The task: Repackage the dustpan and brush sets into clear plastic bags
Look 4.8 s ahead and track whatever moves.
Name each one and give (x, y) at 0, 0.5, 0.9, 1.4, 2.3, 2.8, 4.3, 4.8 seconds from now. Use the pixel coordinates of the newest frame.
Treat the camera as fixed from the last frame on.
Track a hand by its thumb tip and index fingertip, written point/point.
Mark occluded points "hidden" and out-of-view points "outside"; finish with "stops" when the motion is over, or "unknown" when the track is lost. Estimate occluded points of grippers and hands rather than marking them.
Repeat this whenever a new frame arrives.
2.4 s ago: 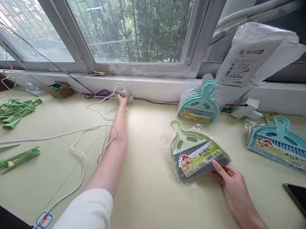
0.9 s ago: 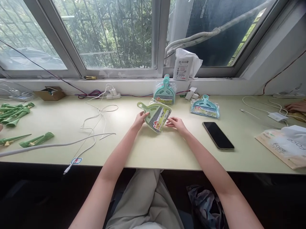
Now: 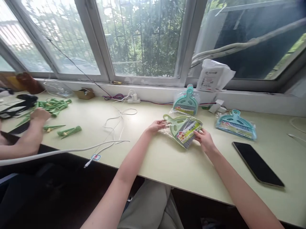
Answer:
light green dustpan: (184, 129) (192, 125) (182, 129) (176, 129) (181, 142) (168, 133) (196, 149) (196, 148)
green brush with grey bristles: (184, 130) (192, 125) (182, 130) (176, 131) (184, 140) (210, 138) (198, 148) (198, 149)
colourful paper label: (189, 132) (196, 129) (189, 132) (217, 127) (220, 128) stops
clear plastic bag: (178, 129) (150, 116) stops
left hand: (166, 125)/(167, 121) (143, 117)/(144, 109) (175, 125)/(174, 122) (169, 121)/(171, 124) (180, 128)/(180, 132) (161, 122)/(160, 127) (178, 135)/(183, 131) (178, 135)/(182, 132)
right hand: (192, 131)/(195, 128) (199, 130)/(202, 127) (190, 132)/(191, 130) (215, 128)/(211, 126) (191, 129)/(188, 134) (212, 128)/(212, 133) (191, 136)/(193, 136) (188, 139)/(191, 139)

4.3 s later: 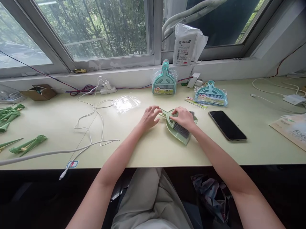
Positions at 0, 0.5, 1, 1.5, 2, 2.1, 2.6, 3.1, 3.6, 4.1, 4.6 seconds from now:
light green dustpan: (178, 128) (177, 127) (177, 127) (176, 126) (173, 119) (170, 116) (152, 106) (154, 108) (155, 109) (161, 112) (160, 113)
green brush with grey bristles: (179, 126) (179, 127) (179, 127) (178, 126) (172, 121) (170, 118) (152, 107) (154, 110) (155, 111) (161, 112) (160, 113)
colourful paper label: (196, 103) (196, 103) (196, 103) (196, 103) (196, 103) (196, 103) (186, 104) (178, 118) (175, 122) (165, 117) (163, 119)
left hand: (159, 119)/(163, 113) (159, 118)/(163, 115) (157, 118)/(164, 117) (157, 118)/(163, 116) (170, 120)/(172, 115) (165, 118)/(167, 112) (143, 105)/(147, 106) (146, 106)/(148, 107) (149, 108)/(150, 107) (157, 112)/(158, 108) (157, 117)/(158, 108)
right hand: (171, 117)/(173, 116) (170, 120)/(172, 120) (169, 120)/(172, 120) (169, 120)/(171, 119) (170, 111)/(173, 112) (174, 107)/(174, 109) (183, 110)/(183, 107) (181, 111)/(181, 110) (180, 117)/(181, 117) (172, 113)/(174, 113) (170, 115)/(170, 114)

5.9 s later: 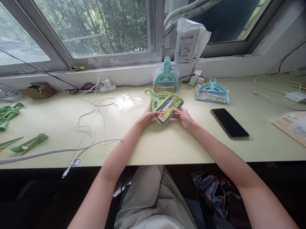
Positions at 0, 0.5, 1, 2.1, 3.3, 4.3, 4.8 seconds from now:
light green dustpan: (164, 106) (164, 105) (165, 106) (167, 105) (165, 110) (170, 104) (166, 106)
clear plastic bag: (128, 101) (128, 101) (128, 101) (126, 102) (136, 101) (144, 93) (152, 94)
left hand: (161, 113)/(159, 104) (160, 113)/(158, 102) (160, 113)/(159, 102) (141, 104)/(142, 99) (140, 110)/(145, 108) (145, 106)/(152, 100) (154, 105)/(155, 98)

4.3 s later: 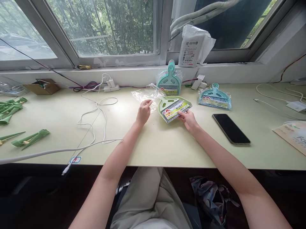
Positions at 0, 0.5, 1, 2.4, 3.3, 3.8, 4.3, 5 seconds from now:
light green dustpan: (173, 107) (169, 109) (171, 103) (174, 101) (171, 103) (171, 103) (172, 101) (173, 100)
colourful paper label: (175, 110) (172, 112) (174, 108) (179, 108) (176, 108) (176, 108) (178, 107) (181, 106)
clear plastic bag: (148, 94) (156, 96) (168, 95) (175, 98) stops
left hand: (148, 107)/(155, 101) (157, 107)/(159, 100) (159, 104)/(162, 104) (169, 111)/(172, 109) (159, 104)/(163, 103) (166, 109)/(163, 101) (168, 110)/(166, 105) (170, 111)/(155, 100)

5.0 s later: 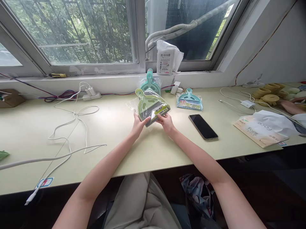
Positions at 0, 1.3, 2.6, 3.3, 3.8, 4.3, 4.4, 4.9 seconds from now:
light green dustpan: (152, 106) (152, 106) (143, 111) (151, 106) (153, 104) (141, 115) (141, 115) (152, 105)
green brush with grey bristles: (153, 107) (153, 108) (144, 111) (151, 107) (154, 105) (142, 115) (142, 116) (152, 106)
colourful paper label: (160, 111) (158, 112) (155, 111) (154, 112) (157, 111) (148, 120) (148, 120) (155, 111)
clear plastic bag: (150, 104) (150, 105) (145, 107) (148, 105) (152, 104) (143, 114) (143, 114) (152, 105)
left hand: (150, 117)/(136, 107) (151, 122)/(155, 118) (150, 121)/(157, 111) (142, 112)/(124, 105) (147, 113)/(151, 110) (126, 106)/(144, 106) (129, 106)/(145, 107) (129, 107)/(143, 106)
right hand: (157, 114)/(158, 112) (156, 115)/(158, 113) (152, 118)/(153, 113) (157, 114)/(158, 112) (159, 113)/(160, 111) (151, 121)/(150, 117) (150, 122)/(149, 118) (157, 114)/(158, 111)

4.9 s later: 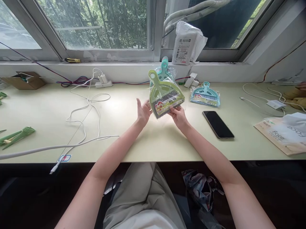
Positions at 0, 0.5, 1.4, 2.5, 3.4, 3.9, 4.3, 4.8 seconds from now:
light green dustpan: (165, 96) (167, 95) (164, 96) (160, 97) (155, 101) (160, 102) (162, 102) (162, 105)
green brush with grey bristles: (165, 97) (167, 96) (165, 97) (161, 98) (155, 102) (160, 103) (163, 103) (162, 106)
colourful paper label: (168, 103) (170, 103) (167, 103) (162, 105) (156, 108) (162, 109) (164, 109) (163, 111)
clear plastic bag: (165, 95) (167, 95) (164, 97) (160, 99) (154, 101) (159, 102) (161, 102) (161, 105)
left hand: (141, 97)/(155, 97) (161, 106)/(159, 100) (159, 107)/(157, 101) (154, 107)/(152, 100) (148, 108)/(150, 106) (154, 111)/(155, 109) (158, 113)/(157, 109) (157, 111)/(152, 102)
right hand: (170, 106)/(171, 103) (171, 105)/(172, 103) (170, 106)/(170, 105) (172, 105)/(169, 107) (172, 107)/(168, 106) (175, 104)/(174, 105) (177, 104)/(178, 103) (174, 109)/(173, 104)

